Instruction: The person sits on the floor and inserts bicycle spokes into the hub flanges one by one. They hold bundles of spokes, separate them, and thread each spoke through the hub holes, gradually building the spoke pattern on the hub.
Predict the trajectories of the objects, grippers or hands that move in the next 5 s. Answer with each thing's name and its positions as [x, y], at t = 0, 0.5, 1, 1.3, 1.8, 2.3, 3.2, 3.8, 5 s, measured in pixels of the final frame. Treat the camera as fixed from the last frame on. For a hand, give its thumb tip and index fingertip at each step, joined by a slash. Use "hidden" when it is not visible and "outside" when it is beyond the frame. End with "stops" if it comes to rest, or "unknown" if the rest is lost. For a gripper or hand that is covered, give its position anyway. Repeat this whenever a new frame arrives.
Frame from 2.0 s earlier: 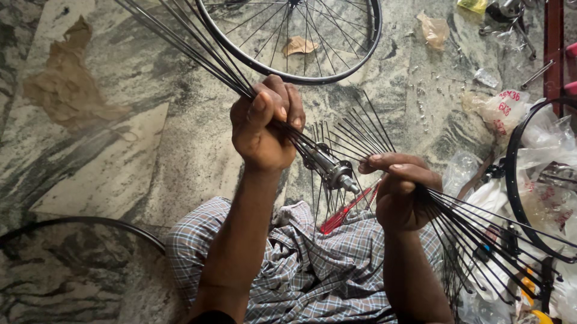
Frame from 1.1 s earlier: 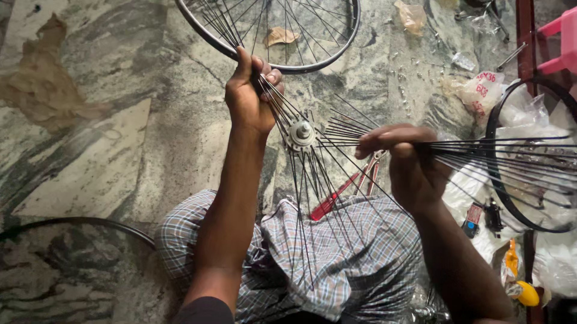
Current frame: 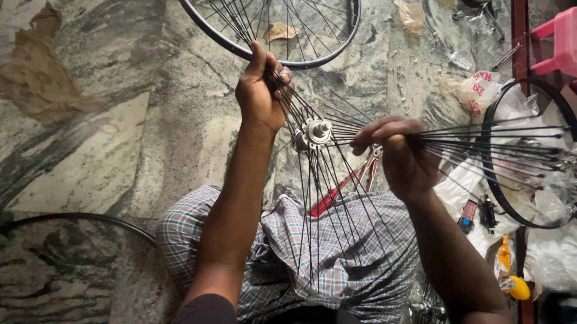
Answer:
silver bicycle hub with threaded spokes: [315, 133] [314, 134] [314, 133] [316, 133] [322, 123] [331, 123] stops
bundle of loose black spokes: [433, 141] [403, 149] [421, 143] [420, 137] [474, 140] [437, 172] [434, 170] [430, 156] [428, 162]
left hand: [250, 46]/[268, 65] [248, 47]/[268, 64] [247, 46]/[267, 65] [246, 47]/[266, 63] [223, 53]/[251, 66] [227, 66]/[258, 80] stops
right hand: [401, 141]/[382, 136] [365, 145]/[353, 142] [383, 141]/[369, 133] [375, 136]/[363, 131] [442, 127]/[424, 123] [408, 160]/[398, 146] [396, 158]/[386, 148] [386, 146]/[377, 141] [381, 147]/[375, 140]

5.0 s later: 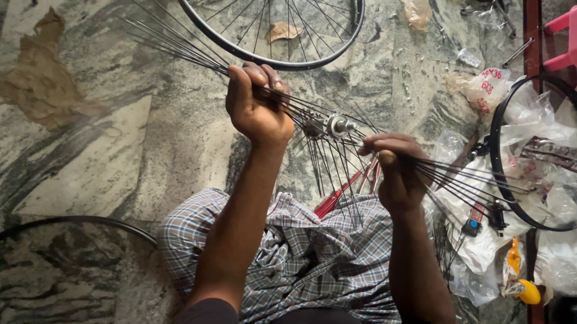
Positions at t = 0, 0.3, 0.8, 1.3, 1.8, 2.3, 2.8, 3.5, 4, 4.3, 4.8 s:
silver bicycle hub with threaded spokes: [329, 126] [330, 127] [333, 144] [359, 192] [372, 185] [333, 150] [331, 146] [333, 151] [323, 156] [304, 144] [295, 143]
bundle of loose black spokes: [430, 168] [436, 156] [475, 182] [526, 274] [569, 310] [435, 232] [442, 224] [425, 215] [453, 207] [468, 196] [444, 198]
left hand: [228, 72]/[257, 83] [225, 71]/[256, 83] [218, 78]/[251, 91] [230, 119]/[268, 131] [248, 99]/[286, 114] [222, 91]/[254, 103] [217, 92]/[249, 103] [225, 96]/[256, 105] [228, 97]/[257, 112] [229, 115]/[249, 120] [201, 104]/[221, 114]
right hand: [382, 153]/[376, 145] [372, 150]/[372, 144] [419, 176]/[414, 172] [449, 249]/[444, 233] [509, 275]/[484, 257] [395, 213]/[388, 195] [400, 203]/[393, 189] [377, 189]/[372, 180] [444, 202]/[425, 192] [452, 201]/[442, 200] [447, 187]/[437, 179]

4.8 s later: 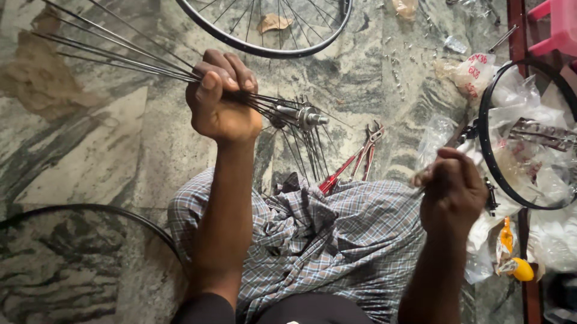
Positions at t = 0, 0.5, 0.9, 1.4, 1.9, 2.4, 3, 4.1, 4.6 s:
silver bicycle hub with threaded spokes: [296, 117] [304, 124] [313, 128] [312, 127] [318, 125] [316, 133] [316, 136] [318, 145] [320, 143]
bundle of loose black spokes: [437, 171] [392, 183] [411, 202] [408, 179] [376, 140] [430, 198] [469, 168] [379, 146] [449, 179]
left hand: [208, 79]/[226, 91] [227, 82]/[239, 94] [224, 82]/[241, 97] [225, 85]/[241, 100] [237, 95]/[247, 103] [236, 85]/[248, 100] [246, 85]/[257, 99] [247, 83]/[261, 101] [241, 81]/[256, 101]
right hand: [440, 161]/[429, 154] [363, 186]/[353, 180] [379, 195]/[368, 174] [387, 181]/[372, 164] [336, 142]/[340, 140] [450, 205]/[432, 187] [565, 219]/[530, 187] [340, 142]/[342, 133] [499, 207]/[479, 182]

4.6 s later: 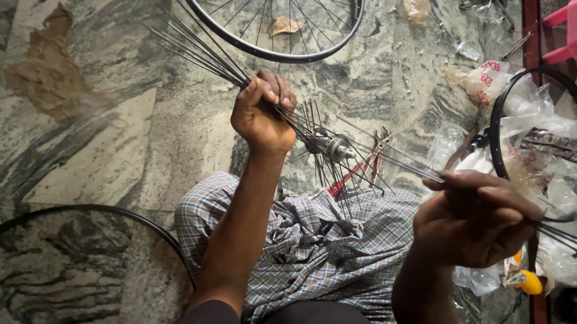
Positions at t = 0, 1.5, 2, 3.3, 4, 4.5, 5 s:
bundle of loose black spokes: [460, 187] [489, 206] [462, 176] [414, 150] hidden hidden hidden
right hand: [511, 218]/[490, 191] [574, 239]/[536, 204] [533, 200]/[505, 174] [417, 162]/[420, 133] [439, 196]/[415, 126] [385, 184]/[401, 147] [325, 157]/[335, 144]

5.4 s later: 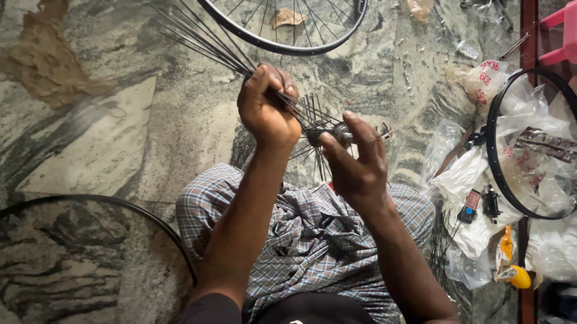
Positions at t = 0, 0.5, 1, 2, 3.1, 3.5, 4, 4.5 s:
silver bicycle hub with threaded spokes: [329, 136] [328, 136] [317, 129] [285, 113] [304, 124] [285, 111] [275, 102] [280, 119]
small bundle of loose black spokes: [319, 153] [319, 153] [319, 153] [319, 153] [319, 153] [319, 153] [319, 119] [323, 130]
left hand: [258, 70]/[272, 88] [262, 70]/[274, 89] [253, 71]/[265, 89] [163, 67]/[192, 79] [200, 57]/[226, 75] [161, 59]/[194, 74] [153, 58]/[186, 71] [166, 45]/[199, 65]
right hand: [321, 149]/[325, 138] [336, 131]/[342, 121] [324, 123]/[334, 122] [352, 186]/[348, 182] [332, 106]/[337, 108] [362, 127]/[362, 126] [330, 136]/[330, 129] [328, 146]/[336, 144]

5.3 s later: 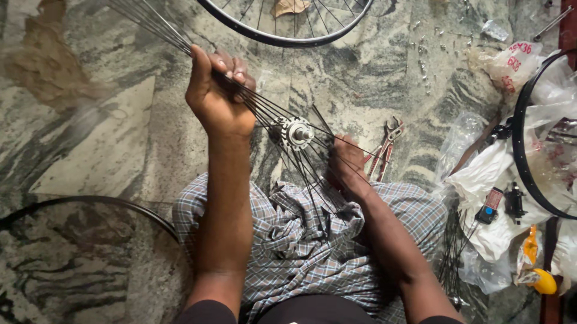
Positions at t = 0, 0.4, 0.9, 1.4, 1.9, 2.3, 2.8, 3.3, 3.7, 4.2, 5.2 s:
silver bicycle hub with threaded spokes: [294, 133] [296, 136] [293, 137] [300, 134] [304, 136] [304, 136] [303, 141] [303, 137] [304, 138] [303, 142] [302, 142]
small bundle of loose black spokes: [334, 144] [335, 144] [429, 114] [478, 120] [436, 216] [373, 315] hidden hidden hidden hidden hidden
left hand: [189, 52]/[217, 73] [196, 53]/[224, 74] [197, 51]/[224, 71] [204, 52]/[231, 71] [207, 57]/[235, 75] stops
right hand: [337, 151]/[337, 144] [336, 149]/[338, 141] [413, 119]/[409, 118] [446, 121]/[445, 117] [476, 206]/[460, 182] [403, 211]/[393, 183] [347, 147]/[347, 143] [342, 140]/[344, 132] [346, 138]/[349, 134] [403, 195]/[388, 172] [345, 166]/[343, 152]

